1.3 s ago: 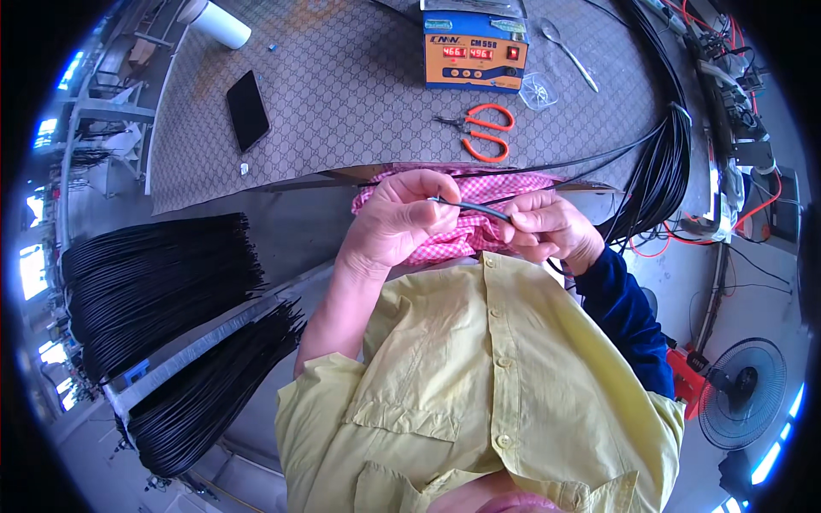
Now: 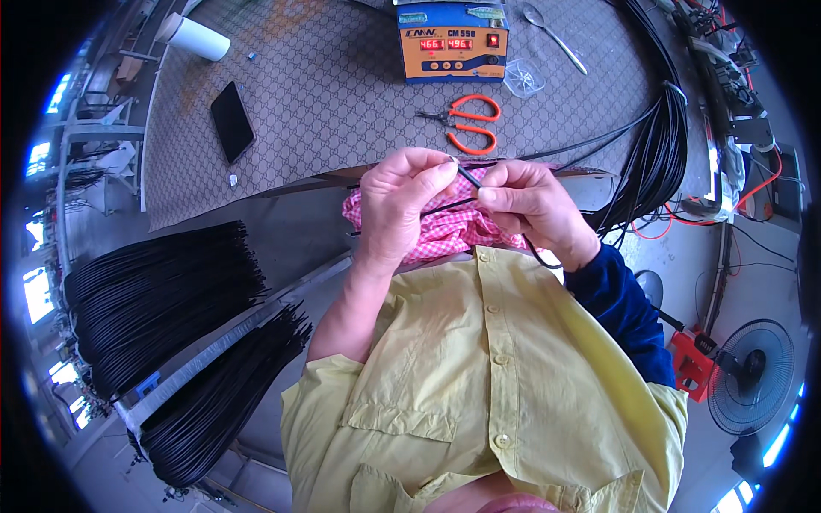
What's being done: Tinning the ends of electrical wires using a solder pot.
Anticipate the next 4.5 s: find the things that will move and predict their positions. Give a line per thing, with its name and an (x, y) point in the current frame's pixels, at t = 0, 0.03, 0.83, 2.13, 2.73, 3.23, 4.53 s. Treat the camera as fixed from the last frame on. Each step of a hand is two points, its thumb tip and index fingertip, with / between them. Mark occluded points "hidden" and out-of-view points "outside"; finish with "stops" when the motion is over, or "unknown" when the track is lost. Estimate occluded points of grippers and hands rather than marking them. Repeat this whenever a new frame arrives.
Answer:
black electrical cable: (477, 185) (478, 184) (477, 176) (477, 170) (478, 168) (484, 160) (553, 80)
left hand: (445, 170)/(447, 159) (443, 168)/(447, 157) (447, 167)/(450, 157) (420, 138)/(456, 149) (430, 139)/(454, 152) (439, 136)/(457, 145) (443, 164)/(452, 164)
right hand: (485, 188)/(487, 193) (488, 186)/(487, 192) (483, 182)/(487, 179) (485, 177)/(485, 175) (489, 174)/(485, 174) (498, 163)/(494, 163) (566, 80)/(562, 80)

